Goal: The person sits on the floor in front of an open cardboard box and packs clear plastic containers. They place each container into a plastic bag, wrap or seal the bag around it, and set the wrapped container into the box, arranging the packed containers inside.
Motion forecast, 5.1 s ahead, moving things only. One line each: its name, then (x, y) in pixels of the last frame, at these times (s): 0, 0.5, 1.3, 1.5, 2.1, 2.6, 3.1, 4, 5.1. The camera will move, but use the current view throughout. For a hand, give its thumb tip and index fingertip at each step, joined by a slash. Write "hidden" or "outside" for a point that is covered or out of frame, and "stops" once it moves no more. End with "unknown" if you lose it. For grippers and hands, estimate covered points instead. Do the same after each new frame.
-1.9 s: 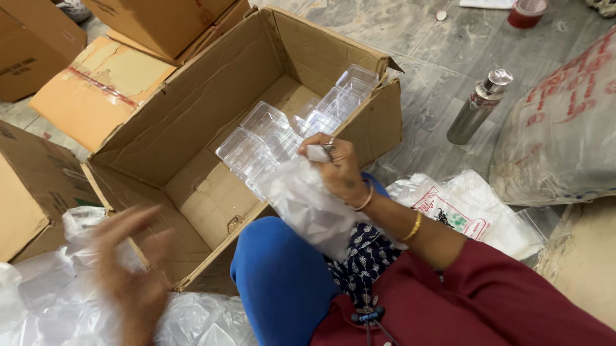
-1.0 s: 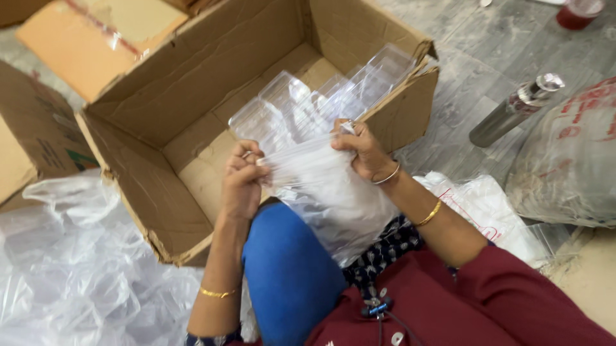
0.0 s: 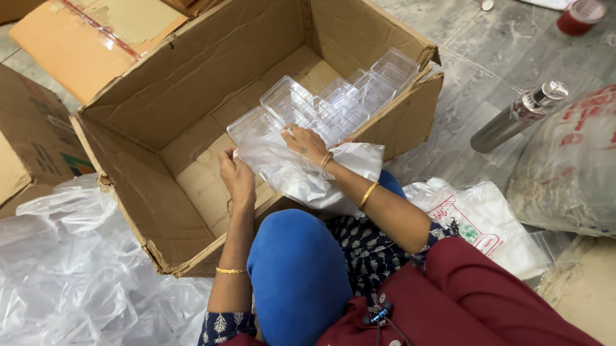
bunch of thin plastic bags: (322, 175) (337, 170) (373, 302) (384, 298) (363, 227) (378, 196) (392, 189) (331, 185) (327, 186)
clear plastic container: (253, 132) (264, 180) (315, 279) (329, 281) (282, 342) hidden hidden hidden hidden
thin plastic bag: (274, 161) (267, 179) (319, 288) (339, 278) (292, 303) hidden hidden hidden hidden
left hand: (236, 152)/(238, 148) (205, 214)/(202, 211) (255, 260)/(268, 247) (269, 263)/(289, 259) (219, 279)/(226, 270) unknown
right hand: (279, 130)/(284, 129) (297, 190)/(292, 185) (313, 212)/(316, 219) (323, 202)/(327, 211) (365, 200)/(364, 163) (380, 140)/(376, 138) (367, 142)/(367, 134) (316, 123)/(315, 117) (317, 132)/(313, 127)

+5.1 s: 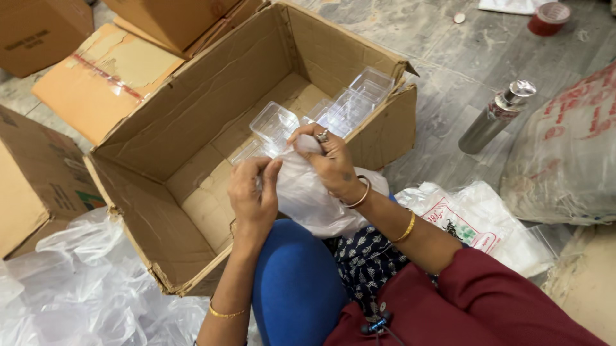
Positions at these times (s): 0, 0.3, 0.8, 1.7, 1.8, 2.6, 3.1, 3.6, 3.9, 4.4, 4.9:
bunch of thin plastic bags: (313, 197) (314, 202) (318, 209) (319, 205) (317, 205) (325, 219) (322, 204) (327, 169) (337, 149) (404, 190) (368, 201)
clear plastic container: (274, 123) (274, 123) (274, 123) (274, 123) (274, 123) (274, 123) (274, 123) (274, 123) (273, 121) (300, 232) (382, 309)
thin plastic bag: hidden hidden hidden hidden hidden hidden (299, 181) (306, 156) (301, 145) (332, 247) (379, 282)
left hand: (277, 161)/(272, 165) (281, 169)/(274, 167) (289, 173)/(281, 166) (283, 165)/(279, 159) (282, 162)/(280, 159) (302, 176)/(298, 173) (262, 185)/(256, 165) (274, 152)/(265, 143) (268, 140)/(264, 136) (268, 239)/(264, 229) (329, 284)/(333, 270)
right hand: (299, 148)/(294, 144) (288, 154)/(285, 146) (288, 152)/(286, 150) (296, 144)/(298, 137) (299, 140)/(299, 138) (314, 133)/(312, 149) (330, 133)/(329, 151) (316, 121)/(321, 121) (296, 106)/(297, 108) (350, 188)/(353, 204) (306, 210)/(308, 213)

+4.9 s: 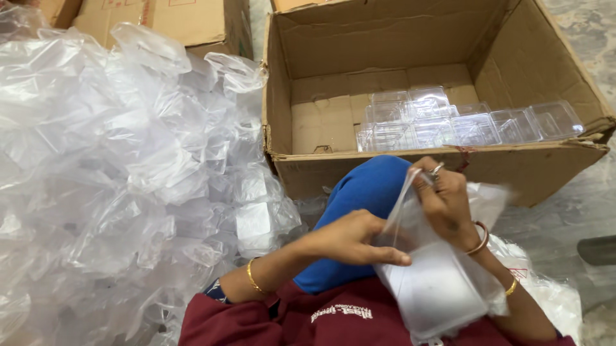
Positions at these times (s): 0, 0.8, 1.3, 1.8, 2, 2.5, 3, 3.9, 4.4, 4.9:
bunch of thin plastic bags: (481, 207) (457, 213) (430, 191) (432, 173) (421, 181) (421, 171) (428, 170) (476, 256) (445, 206) (478, 217)
clear plastic container: (389, 104) (389, 104) (389, 104) (389, 104) (389, 104) (389, 104) (389, 96) (399, 189) (389, 241) hidden
thin plastic bag: hidden hidden hidden hidden (417, 148) (385, 137) (389, 135) (399, 221) (394, 232) hidden
right hand: (417, 173)/(414, 177) (489, 154)/(490, 163) (458, 142)/(466, 137) (462, 127)/(469, 126) (455, 132)/(446, 142) (410, 124)/(413, 124) (406, 119)/(408, 108) (441, 192)/(433, 191) (434, 162)/(440, 157) (480, 149)/(480, 155)

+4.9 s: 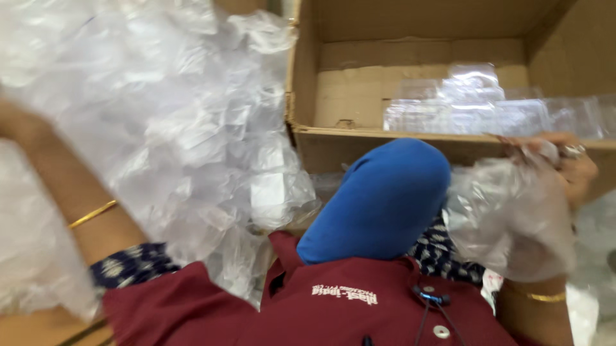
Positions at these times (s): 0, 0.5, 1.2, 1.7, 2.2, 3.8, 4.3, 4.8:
bunch of thin plastic bags: (510, 216) (481, 184) (444, 183) (500, 157) (493, 147) (513, 241) (528, 274) (545, 293)
clear plastic container: (472, 82) (472, 82) (472, 82) (465, 84) (502, 43) hidden hidden hidden
thin plastic bag: hidden hidden (430, 157) (459, 116) (478, 115) hidden hidden hidden
left hand: (25, 63)/(30, 65) (184, 59)/(149, 36) (415, 118)/(413, 118) (437, 97)/(437, 93) (437, 80)/(439, 77) unknown
right hand: (528, 142)/(526, 149) (492, 134)/(511, 120) (492, 129)/(494, 144) (495, 96)/(496, 97) (547, 81)/(544, 78) (554, 189)/(555, 195) (548, 237)/(556, 244) (535, 233)/(537, 236)

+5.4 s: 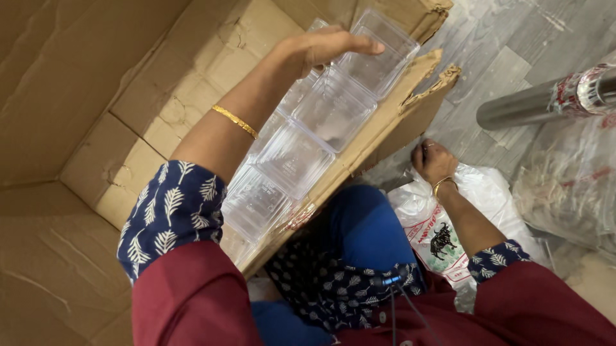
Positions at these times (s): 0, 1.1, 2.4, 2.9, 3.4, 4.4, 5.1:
bunch of thin plastic bags: (462, 187) (466, 184) (467, 188) (470, 188) (469, 177) (468, 189) (465, 191)
clear plastic container: (377, 52) hidden (284, 178) stops
clear plastic container: hidden hidden (328, 44) (257, 86) (80, 192) (227, 236) (227, 236)

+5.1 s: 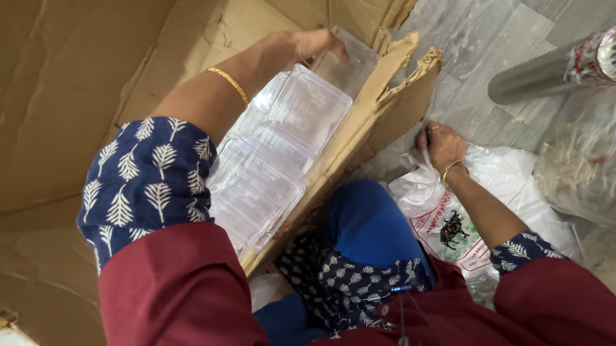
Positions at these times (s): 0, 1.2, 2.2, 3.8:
bunch of thin plastic bags: (481, 173) (486, 170) (486, 150) (485, 170)
clear plastic container: (346, 60) (219, 41) (108, 313) hidden
left hand: (353, 58)/(344, 47) (171, 51)/outside (115, 321)/(149, 215) (322, 32)/(302, 22)
right hand: (420, 128)/(425, 128) (423, 124)/(429, 125) (427, 112)/(437, 117) (425, 129)/(431, 131)

